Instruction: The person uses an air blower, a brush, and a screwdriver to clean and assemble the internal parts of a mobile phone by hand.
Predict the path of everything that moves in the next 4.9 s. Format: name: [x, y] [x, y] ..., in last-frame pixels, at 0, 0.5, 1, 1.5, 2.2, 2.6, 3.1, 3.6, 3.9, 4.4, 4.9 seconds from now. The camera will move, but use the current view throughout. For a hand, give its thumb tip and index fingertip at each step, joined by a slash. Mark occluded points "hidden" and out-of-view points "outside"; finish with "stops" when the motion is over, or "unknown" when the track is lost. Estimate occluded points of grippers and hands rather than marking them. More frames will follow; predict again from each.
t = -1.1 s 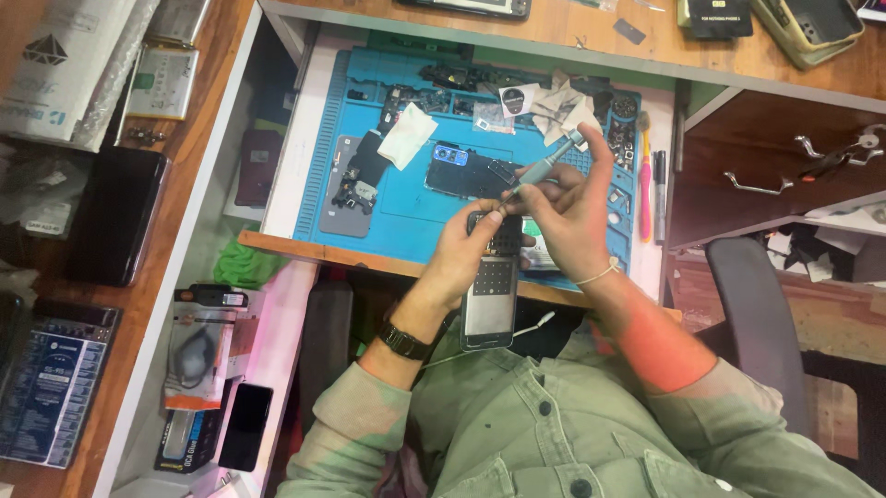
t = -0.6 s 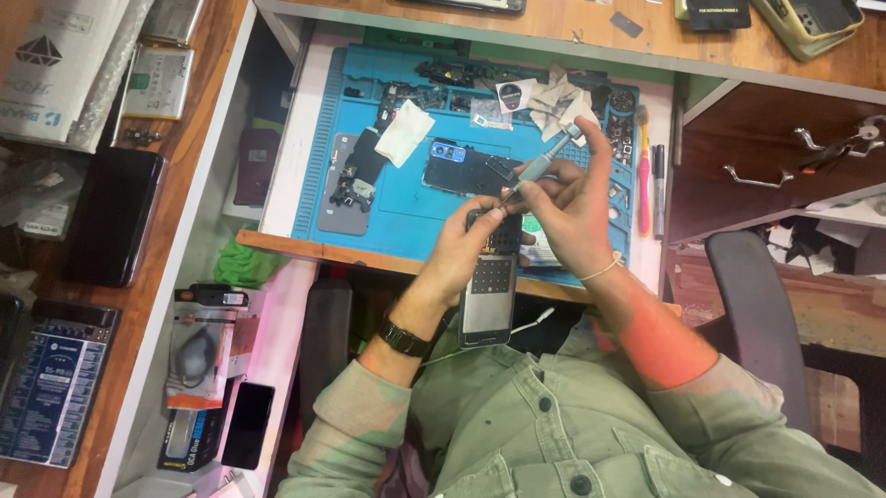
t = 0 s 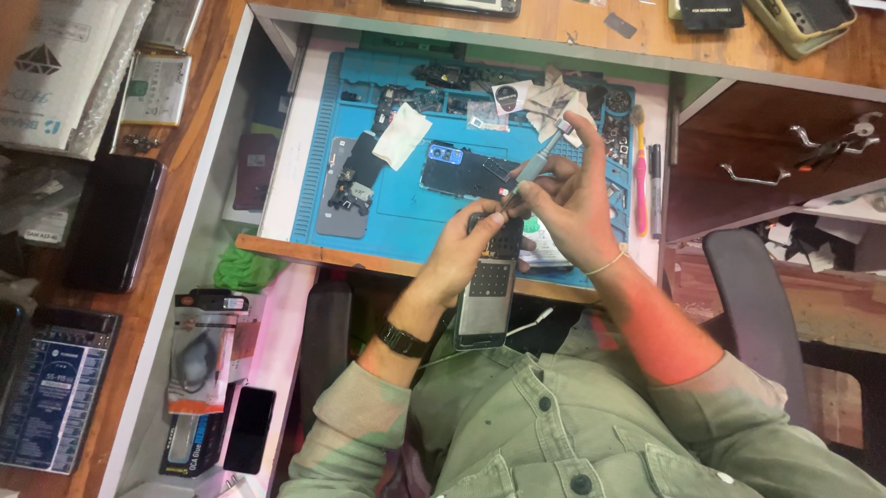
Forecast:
opened phone with exposed internals: [489, 281] [488, 281] [488, 282] [488, 282] [488, 282] [487, 281] [504, 296] [483, 262] [481, 260] [473, 245] [448, 212]
grey-blue precision screwdriver: [536, 162] [533, 161] [539, 167] [541, 167] [545, 169] [564, 158] [616, 143] [556, 178] [550, 179] [543, 176] [505, 202]
left hand: [498, 213]/[515, 212] [498, 214]/[515, 213] [500, 215]/[511, 216] [499, 216]/[514, 214] [499, 214]/[513, 215] [498, 215]/[514, 215] [502, 229]/[540, 238] [434, 184]/[492, 180] [431, 184]/[488, 180] [409, 177]/[459, 173] [364, 169]/[446, 147]
right hand: [525, 188]/[568, 116] [524, 191]/[560, 115] [528, 192]/[573, 120] [529, 196]/[575, 122] [532, 195]/[579, 123] [558, 178]/[605, 117] [607, 163]/[653, 111] [542, 199]/[605, 140] [536, 201]/[595, 140] [535, 197]/[571, 143] [504, 213]/[512, 172]

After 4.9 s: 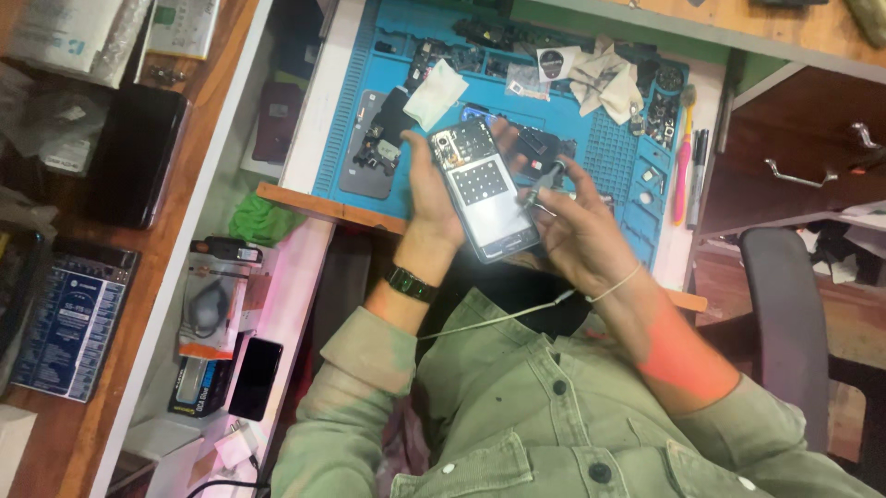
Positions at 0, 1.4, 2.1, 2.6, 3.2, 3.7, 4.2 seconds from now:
opened phone with exposed internals: [485, 190] [471, 182] [471, 182] [468, 181] [478, 165] [558, 200] [556, 282]
grey-blue precision screwdriver: [545, 185] [503, 221] [497, 223] [504, 218] [575, 185] [652, 150] [596, 94]
left hand: [404, 136]/[491, 121] [414, 145]/[486, 140] [414, 148]/[482, 131] [407, 147]/[477, 129] [407, 150]/[462, 108] [407, 160]/[526, 150] [557, 207]/[609, 238]
right hand: [544, 196]/[556, 155] [506, 233]/[524, 203] [504, 229]/[515, 195] [507, 235]/[520, 199] [567, 189]/[576, 162] [639, 152]/[614, 162] [578, 124]/[591, 95]

